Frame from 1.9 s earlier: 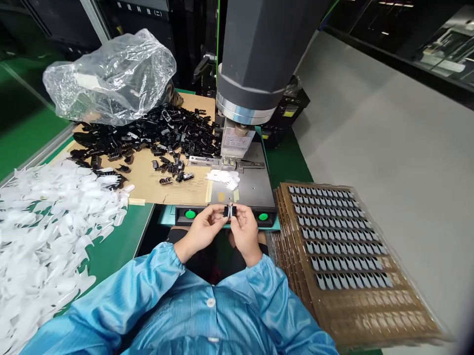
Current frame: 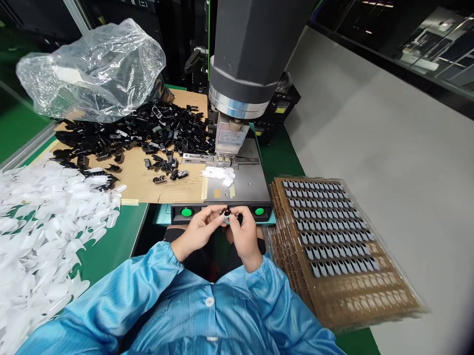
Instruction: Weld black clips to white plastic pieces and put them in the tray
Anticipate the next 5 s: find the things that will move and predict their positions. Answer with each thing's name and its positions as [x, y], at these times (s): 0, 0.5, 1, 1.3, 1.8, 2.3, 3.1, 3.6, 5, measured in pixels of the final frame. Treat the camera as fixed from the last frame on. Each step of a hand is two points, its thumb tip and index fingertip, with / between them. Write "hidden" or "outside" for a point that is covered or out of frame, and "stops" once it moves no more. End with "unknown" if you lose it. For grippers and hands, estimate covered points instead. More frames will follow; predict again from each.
black clip with white plastic piece: [225, 216] [224, 215] [227, 215] [231, 202] hidden hidden hidden hidden hidden
black clip with white plastic piece: [238, 217] [240, 218] [246, 209] [255, 177] [252, 171] [250, 165] [255, 164] stops
left hand: [224, 218]/[226, 208] [225, 222]/[229, 212] [225, 220]/[228, 211] [226, 208]/[228, 196] unknown
right hand: [232, 215]/[231, 213] [234, 216]/[232, 216] [243, 212]/[243, 201] [254, 179]/[255, 170] unknown

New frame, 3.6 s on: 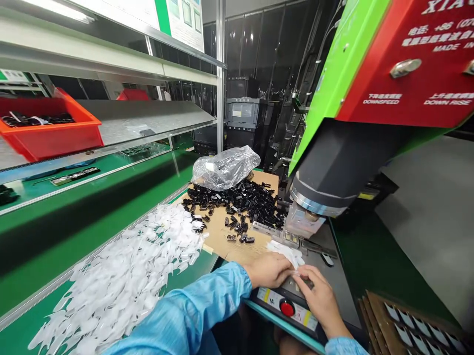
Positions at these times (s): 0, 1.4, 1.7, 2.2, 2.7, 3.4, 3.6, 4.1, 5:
black plastic clip: hidden hidden hidden hidden [278, 241] [289, 240] [289, 240] hidden hidden
black plastic clip: hidden hidden hidden [254, 247] [299, 246] [296, 243] [296, 243] hidden hidden
left hand: [292, 275]/[292, 273] [248, 240]/[249, 231] [229, 244]/[231, 243] [232, 248]/[234, 248] [276, 247]/[278, 244] [281, 258]/[283, 242] [247, 283]/[259, 264] [241, 282]/[256, 264] [247, 262]/[250, 250]
right hand: [296, 276]/[296, 277] [282, 251]/[281, 241] [251, 247]/[248, 241] [253, 253]/[254, 249] [303, 253]/[298, 244] [309, 269]/[308, 253] [339, 325]/[336, 302] [348, 344]/[344, 311] [341, 336]/[342, 309]

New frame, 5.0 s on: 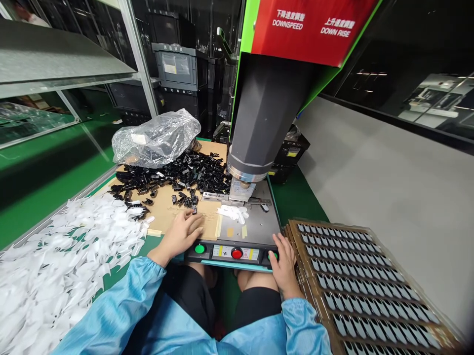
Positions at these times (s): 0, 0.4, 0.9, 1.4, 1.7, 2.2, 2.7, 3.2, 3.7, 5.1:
black plastic clip: hidden hidden [235, 198] [234, 215] [232, 239] [232, 242] [230, 245] [227, 246] [224, 252] [225, 249]
black plastic clip: hidden hidden [243, 199] [244, 215] [240, 239] [239, 243] [237, 246] [243, 246] [236, 249] [231, 247]
left hand: [200, 228]/[202, 216] [196, 221]/[196, 210] [236, 202]/[240, 194] [235, 220]/[234, 213] [233, 246]/[232, 236] [234, 250]/[232, 242] [235, 250]/[230, 243] [228, 240]/[232, 241] [235, 254]/[236, 247] [233, 250]/[233, 248]
right hand: [273, 252]/[273, 236] [272, 249]/[272, 235] [242, 204]/[245, 196] [242, 220]/[243, 211] [237, 245]/[239, 235] [237, 249]/[240, 239] [236, 251]/[240, 242] [246, 247]/[245, 240] [240, 250]/[239, 249] [232, 258]/[233, 246]

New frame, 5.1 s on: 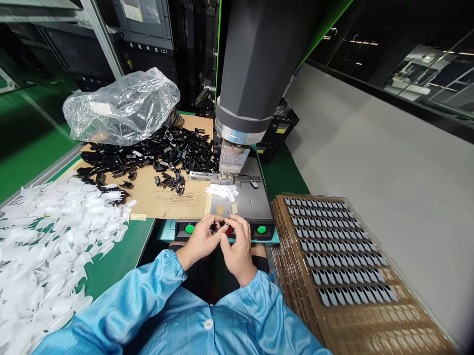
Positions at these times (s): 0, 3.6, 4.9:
right hand: [225, 233]/[225, 222] [387, 283]/[390, 283] [399, 285]/[399, 278]

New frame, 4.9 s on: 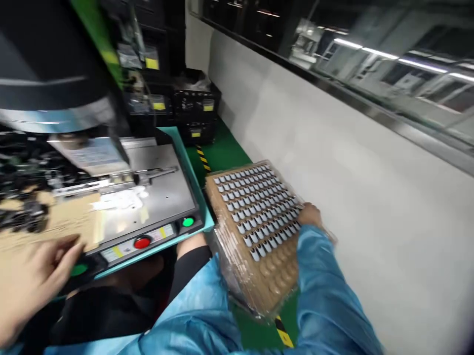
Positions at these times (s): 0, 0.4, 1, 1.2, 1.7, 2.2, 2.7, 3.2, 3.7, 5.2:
white plastic piece: hidden hidden hidden hidden hidden [119, 193] [97, 204] [109, 189] [118, 176] hidden
white plastic piece: hidden hidden hidden hidden hidden [142, 192] [150, 192] [139, 175] [133, 173] hidden
right hand: [306, 213]/[307, 207] [308, 214]/[310, 209] [303, 208]/[303, 205] [273, 187]/[273, 181] [143, 203]/[143, 196] [143, 196]/[144, 195] [150, 191]/[154, 193] [140, 175]/[139, 174] [136, 178]/[134, 174] [63, 195]/[59, 194]

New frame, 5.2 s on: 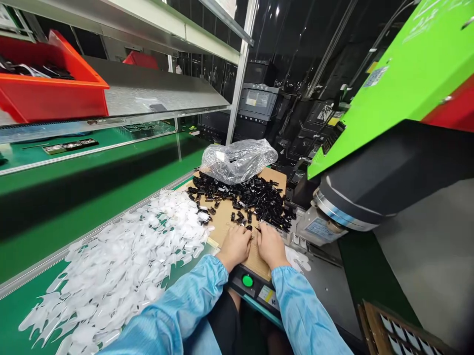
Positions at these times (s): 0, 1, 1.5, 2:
black plastic clip: [248, 228] [300, 242] [306, 244] [301, 244]
black plastic clip: [258, 230] [306, 248] stops
left hand: [250, 240]/[250, 240] [300, 249]/[304, 247] [298, 252]/[304, 241] [278, 257]/[282, 243]
right hand: [261, 234]/[258, 231] [305, 253]/[304, 244] [305, 256]/[305, 243] [324, 289]/[323, 273]

